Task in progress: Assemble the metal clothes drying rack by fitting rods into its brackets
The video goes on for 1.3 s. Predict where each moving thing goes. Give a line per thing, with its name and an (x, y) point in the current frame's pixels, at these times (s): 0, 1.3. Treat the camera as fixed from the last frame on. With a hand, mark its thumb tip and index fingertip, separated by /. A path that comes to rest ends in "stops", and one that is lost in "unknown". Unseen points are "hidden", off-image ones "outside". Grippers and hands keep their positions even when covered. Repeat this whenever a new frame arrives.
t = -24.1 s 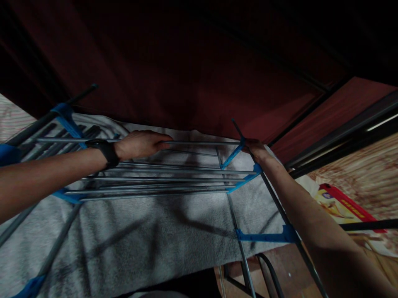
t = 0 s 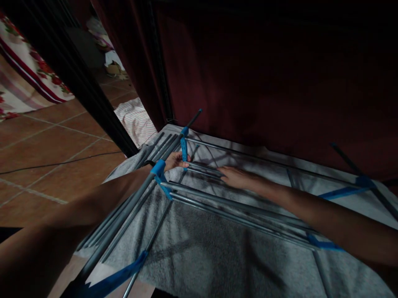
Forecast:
right hand: (222, 178)/(216, 174) (182, 162)/(188, 164)

